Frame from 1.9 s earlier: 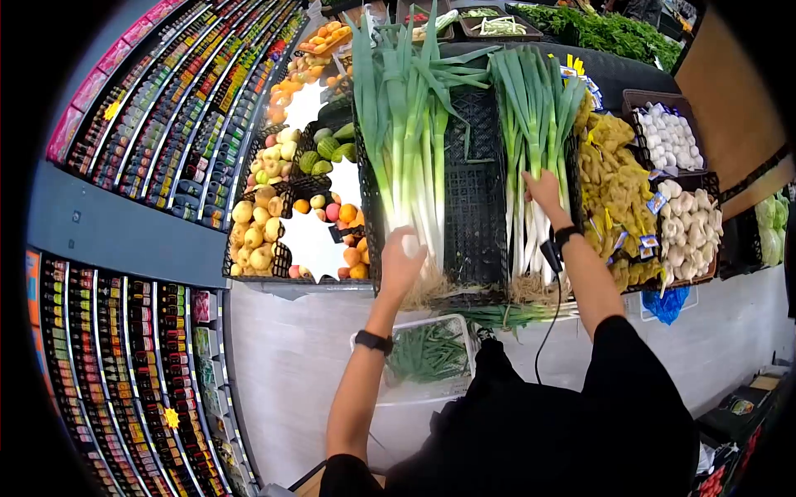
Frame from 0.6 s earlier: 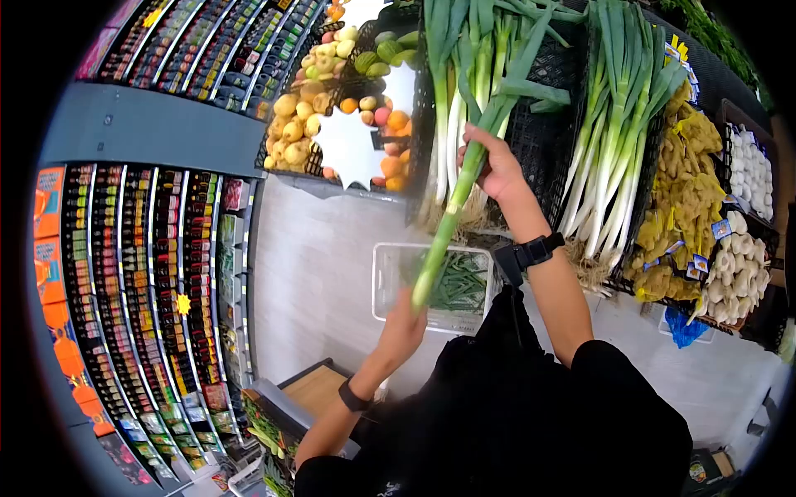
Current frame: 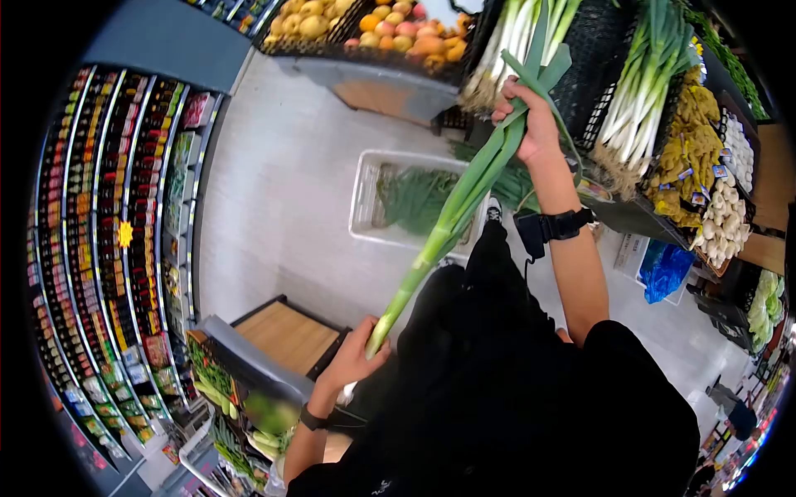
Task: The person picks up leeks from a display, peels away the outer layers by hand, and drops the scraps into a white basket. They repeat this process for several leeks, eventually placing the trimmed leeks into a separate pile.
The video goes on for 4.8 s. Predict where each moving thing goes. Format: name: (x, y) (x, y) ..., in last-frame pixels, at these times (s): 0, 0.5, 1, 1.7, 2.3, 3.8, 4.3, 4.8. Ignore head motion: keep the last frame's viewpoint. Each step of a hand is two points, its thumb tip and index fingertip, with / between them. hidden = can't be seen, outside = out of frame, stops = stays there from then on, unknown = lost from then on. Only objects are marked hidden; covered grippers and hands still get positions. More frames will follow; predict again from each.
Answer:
leek with long green leaves: (450, 224) (379, 274) (374, 289) (396, 320) (391, 284) (353, 276) (364, 307) (260, 277)
left hand: (388, 346)/(384, 329) (376, 291)/(368, 267) (362, 306)/(363, 300) (371, 337)/(376, 315) (371, 322)/(366, 284) (331, 334)/(336, 328) (335, 350)/(328, 343) unknown
right hand: (507, 82)/(505, 77) (338, 217)/(344, 218) (389, 171)/(387, 187) (405, 304)/(381, 302) (377, 302)/(347, 291) (320, 290)/(324, 282) (343, 259)/(347, 246) (348, 331)/(338, 295)

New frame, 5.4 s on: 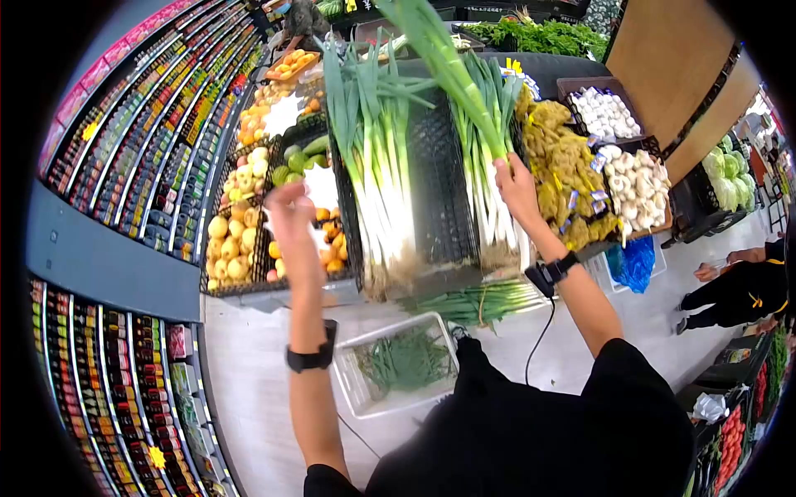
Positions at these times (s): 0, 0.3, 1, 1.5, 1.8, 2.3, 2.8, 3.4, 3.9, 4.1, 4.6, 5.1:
leek with long green leaves: (485, 124) (499, 152) (500, 166) (501, 163) (501, 163) (501, 163) (501, 163) hidden hidden hidden hidden hidden
thick leek with long green leaves: hidden hidden hidden (402, 163) (402, 163) (402, 158) (407, 199) (394, 366) (407, 423) (381, 447) (404, 448) (507, 434)
slender leek with bent leaves: hidden hidden hidden hidden hidden (386, 160) (394, 194) (369, 361) (373, 399) (380, 420) (372, 400) (373, 325)
left hand: (308, 197)/(298, 180) (397, 202)/(381, 189) (400, 202)/(383, 187) (398, 192)/(369, 176) (394, 185)/(372, 176) (399, 183)/(385, 179) (403, 266)/(389, 251) (360, 462)/(358, 439) (333, 490)/(331, 465) (328, 495)/(342, 473) (333, 491)/(344, 474) (377, 439)/(381, 424)
right hand: (496, 159)/(499, 159) (496, 150)/(503, 149) (495, 173)/(506, 167) (399, 193)/(416, 186) (394, 189)/(409, 187) (388, 178)/(390, 179) (404, 165)/(390, 171) (432, 249)/(401, 262) (539, 277)/(532, 285) (455, 381)/(465, 364) (413, 446)/(404, 440) (519, 435)/(520, 429)

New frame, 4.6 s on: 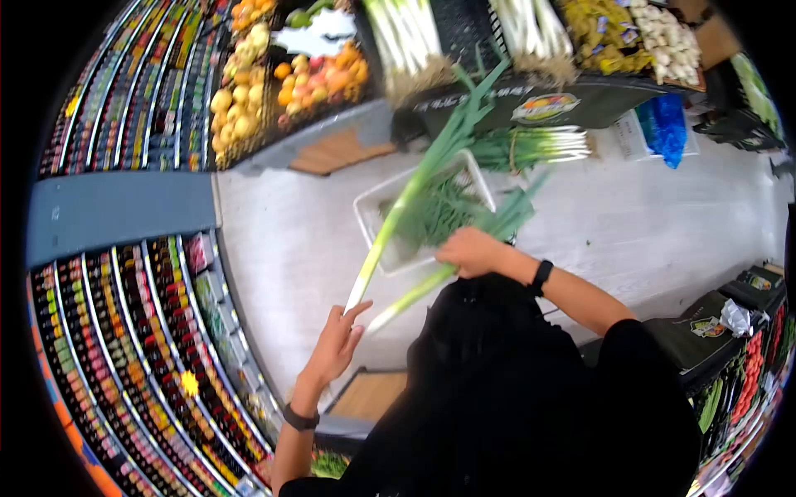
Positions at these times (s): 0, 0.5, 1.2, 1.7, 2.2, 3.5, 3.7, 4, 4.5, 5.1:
thick leek with long green leaves: (445, 272) (581, 236) (597, 120) (570, 184) (417, 262) (353, 297) (334, 297) (326, 294) (276, 325) (228, 277)
slender leek with bent leaves: (404, 199) (391, 92) outside (417, 21) stops
left hand: (358, 332)/(371, 301) (416, 219)/(420, 196) (493, 58)/(481, 45) (509, 199)/(496, 187) (355, 299)/(344, 296) (370, 302)/(369, 274) (364, 284)/(357, 265) (349, 277)/(348, 266) (295, 314)/(291, 313) (83, 301)/(110, 293)
right hand: (457, 266)/(445, 257) (590, 234)/(592, 223) (597, 119)/(597, 112) (594, 188)/(585, 170) (524, 210)/(515, 196) (373, 284)/(374, 279) (351, 282)/(345, 274) (347, 278)/(345, 271) (302, 280)/(314, 270) (337, 265)/(320, 233)

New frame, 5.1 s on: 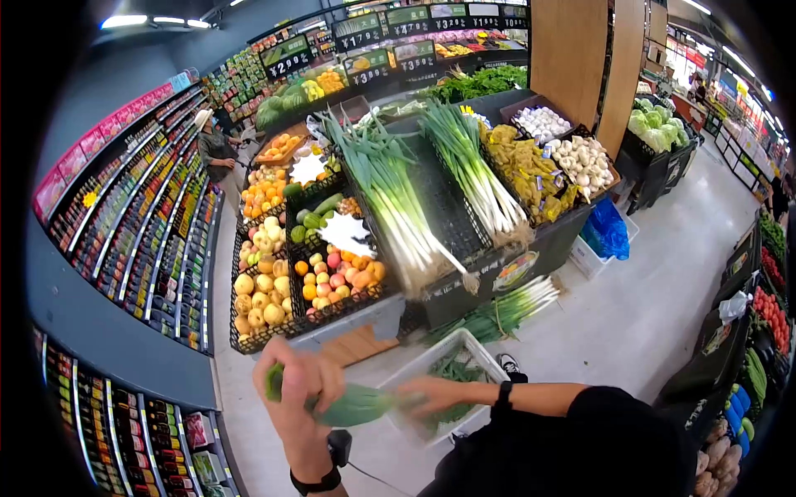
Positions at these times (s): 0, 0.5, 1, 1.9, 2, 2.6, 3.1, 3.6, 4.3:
thick leek with long green leaves: (361, 404) (470, 177) (488, 156) (488, 162) (488, 162) hidden hidden hidden hidden
slender leek with bent leaves: (413, 217) (413, 217) (402, 212) (424, 220) (439, 232) (473, 369) (462, 399) (433, 416) (412, 426)
left hand: (286, 360)/(291, 375) (384, 105)/(403, 108) (459, 240)/(440, 238) (449, 276)/(445, 270) (457, 308)/(453, 303) (485, 408)/(465, 392) (483, 397)/(472, 388) (446, 409)/(442, 413) (357, 424)/(377, 423)
right hand: (416, 413)/(396, 391) (544, 263)/(544, 262) (494, 179)/(496, 170) (455, 215)/(448, 219) (441, 218)/(431, 225) (450, 288)/(456, 301) (447, 331)/(454, 346) (410, 354)/(420, 372) (463, 437)/(423, 413)

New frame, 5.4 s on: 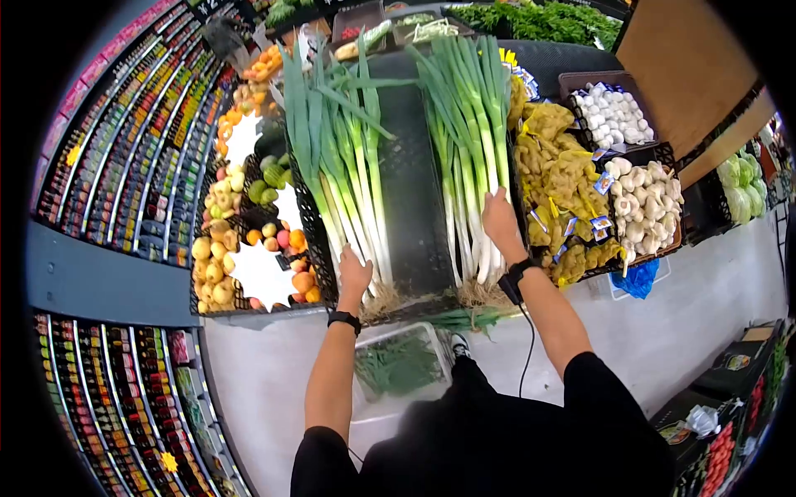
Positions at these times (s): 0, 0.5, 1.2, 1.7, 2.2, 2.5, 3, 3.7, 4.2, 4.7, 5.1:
slender leek with bent leaves: (490, 168) (494, 164) (456, 204) (456, 204) (456, 204) hidden hidden hidden hidden hidden hidden
large leek with long leaves: hidden hidden (370, 245) (372, 288) (401, 227) (442, 270) (417, 440) outside (358, 476) (323, 477) (309, 488)
leek with long white stalk: hidden hidden (373, 240) (371, 281) (371, 196) (399, 212) (350, 384) stops
left hand: (368, 259)/(348, 241) (377, 258)/(353, 253) (411, 338)/(392, 322) (380, 378)/(380, 371) (360, 273)/(348, 265) (387, 295)/(374, 284) (410, 448)/(408, 427) (377, 492)/(384, 478) (370, 476)/(369, 470) (350, 466)/(347, 458) (333, 478)/(330, 472)
right hand: (488, 191)/(499, 192) (499, 234)/(501, 232) (356, 227)/(354, 230) (359, 231)/(347, 233) (373, 180)/(385, 164) (427, 211)/(436, 185) (435, 424)/(436, 385) (365, 461)/(368, 463) (435, 413)/(437, 410) (365, 480)/(335, 464) (361, 472)/(356, 465)

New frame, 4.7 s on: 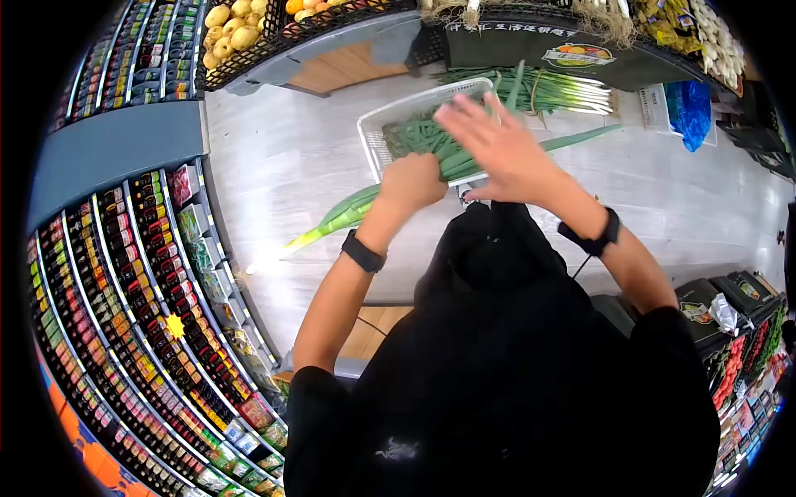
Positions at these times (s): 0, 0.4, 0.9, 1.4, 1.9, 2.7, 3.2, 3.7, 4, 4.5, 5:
large leek with long leaves: (392, 193) (364, 218) (423, 224) (426, 216) (348, 241) (460, 39) hidden outside outside stops
leek with long white stalk: outside outside outside outside outside outside outside outside outside (426, 152) (388, 197)
left hand: (436, 178)/(429, 169) (403, 206)/(398, 198) (441, 227)/(450, 225) (480, 231)/(465, 222) (367, 251)/(359, 254) unknown
right hand: (476, 180)/(444, 114) (453, 188)/(447, 174) (444, 199)/(435, 189) (490, 215)/(491, 203) (479, 170)/(486, 158) (528, 106)/(534, 95) unknown

